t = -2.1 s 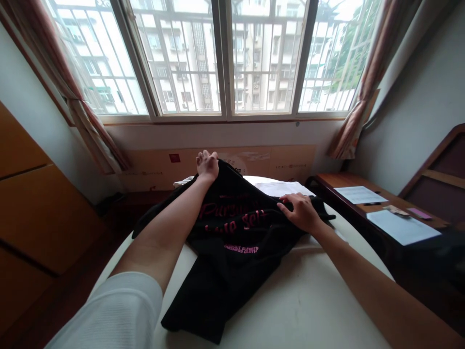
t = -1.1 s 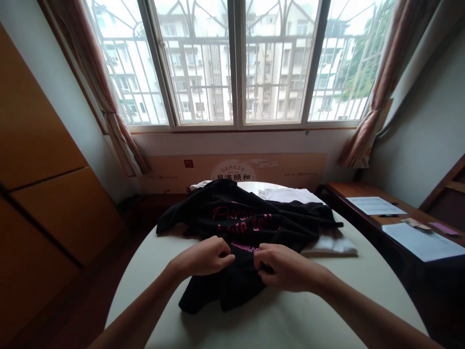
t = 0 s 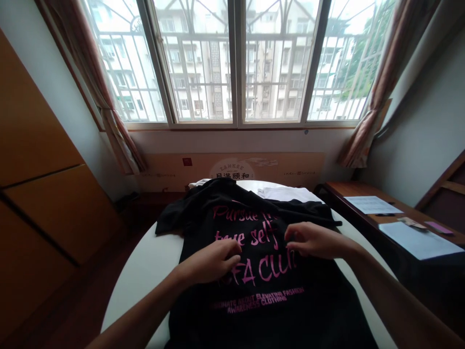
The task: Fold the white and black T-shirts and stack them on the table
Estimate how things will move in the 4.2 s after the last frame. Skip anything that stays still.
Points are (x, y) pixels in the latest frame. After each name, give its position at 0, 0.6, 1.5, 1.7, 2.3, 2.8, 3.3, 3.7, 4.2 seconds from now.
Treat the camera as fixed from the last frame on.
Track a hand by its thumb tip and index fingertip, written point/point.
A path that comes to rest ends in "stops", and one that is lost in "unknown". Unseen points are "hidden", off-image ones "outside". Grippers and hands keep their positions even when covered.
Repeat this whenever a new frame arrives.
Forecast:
left hand: (242, 263)/(242, 255) (243, 324)/(245, 255) (209, 192)/(211, 183) (213, 183)/(213, 180) (206, 178)/(205, 175) (250, 202)/(244, 194) (247, 229)/(242, 217) (247, 242)/(244, 227) (246, 243)/(244, 228)
right hand: (286, 247)/(285, 243) (295, 207)/(294, 201) (288, 185)/(287, 185) (298, 174)/(297, 174) (287, 185)/(292, 180) (250, 192)/(256, 186) (290, 196)/(293, 194) (316, 197)/(321, 196) (325, 185)/(331, 175)

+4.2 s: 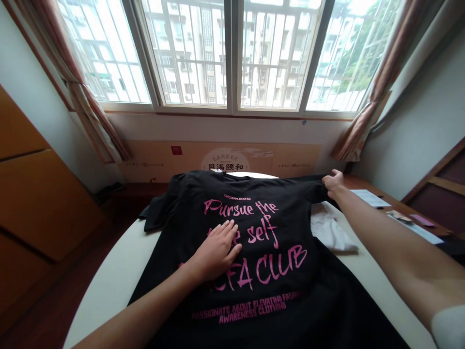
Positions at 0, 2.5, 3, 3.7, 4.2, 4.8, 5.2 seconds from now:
black T-shirt with pink lettering: (248, 260) (251, 271) (250, 265) (251, 268) stops
left hand: (242, 245)/(239, 227) (162, 237)/(169, 232) (154, 206)/(151, 207) (165, 197)/(161, 190) (223, 186)/(222, 181) (213, 179)/(212, 174) (232, 189)/(226, 187)
right hand: (325, 180)/(332, 169) (308, 247)/(304, 244) (286, 198)/(292, 194) (281, 196)/(287, 190) (263, 187)/(265, 182) (268, 185)/(270, 179) (257, 184)/(259, 180)

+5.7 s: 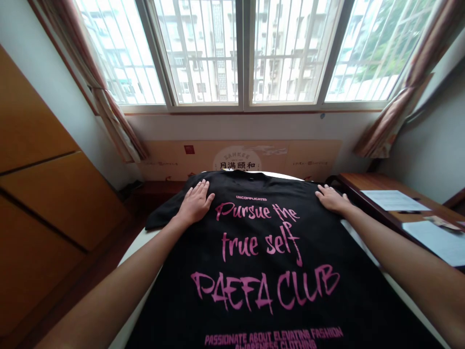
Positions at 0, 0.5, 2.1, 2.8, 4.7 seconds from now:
black T-shirt with pink lettering: (265, 269) (263, 265) (250, 271) (247, 278) (240, 285)
left hand: (211, 194)/(208, 182) (190, 202)/(184, 200) (191, 204)/(188, 204) (213, 209)/(215, 205) outside/(286, 334)
right hand: (316, 190)/(318, 186) (338, 197)/(342, 199) unknown

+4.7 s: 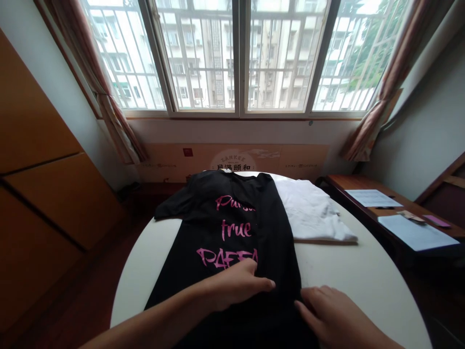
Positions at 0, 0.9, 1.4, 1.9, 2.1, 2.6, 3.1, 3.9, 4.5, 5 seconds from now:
black T-shirt with pink lettering: (236, 260) (238, 261) (239, 263) (237, 259) (239, 259) (240, 252) (241, 255) (239, 255) (243, 252) (246, 249)
left hand: (276, 289)/(269, 281) (287, 311)/(281, 293) outside/(272, 304) (279, 327)/(266, 288) (253, 225)/(248, 222) (240, 179)/(234, 175) (234, 177)/(230, 170) (256, 191)/(239, 180) (253, 196)/(245, 186) (256, 199)/(251, 192)

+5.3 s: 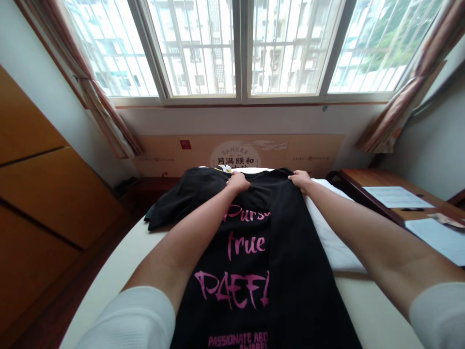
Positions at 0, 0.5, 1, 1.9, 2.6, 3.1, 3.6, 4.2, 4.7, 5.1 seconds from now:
black T-shirt with pink lettering: (251, 269) (253, 272) (256, 271) (254, 278) (249, 291) (252, 293) (248, 299) (246, 280) (257, 268) (256, 271)
left hand: (248, 185)/(238, 174) (244, 175)/(245, 171) (247, 174)/(247, 171) (294, 259)/(279, 268) unknown
right hand: (286, 176)/(287, 177) (276, 176)/(277, 170) (289, 172)/(288, 171) (271, 183)/(275, 176) (289, 274)/(284, 240) (305, 325)/(292, 271) (276, 299)/(277, 253) (269, 199)/(272, 193) (268, 181)/(274, 176) (263, 184)/(276, 174)

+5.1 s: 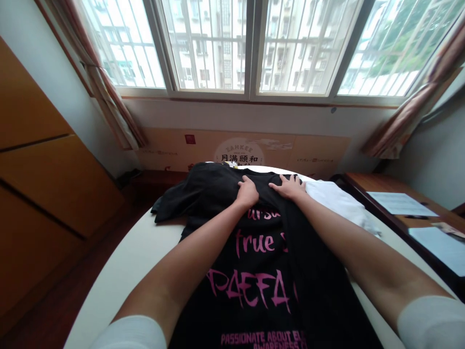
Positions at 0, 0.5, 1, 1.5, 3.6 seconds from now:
black T-shirt with pink lettering: (260, 269) (253, 270) (253, 265) (253, 266) (282, 262)
left hand: (255, 193)/(247, 181) (173, 196)/(156, 195) (164, 209)/(155, 202) (168, 179)/(168, 178) unknown
right hand: (270, 183)/(283, 174) (256, 201)/(263, 187) (265, 199)/(266, 191) (266, 201)/(264, 192) (291, 175)/(292, 175)

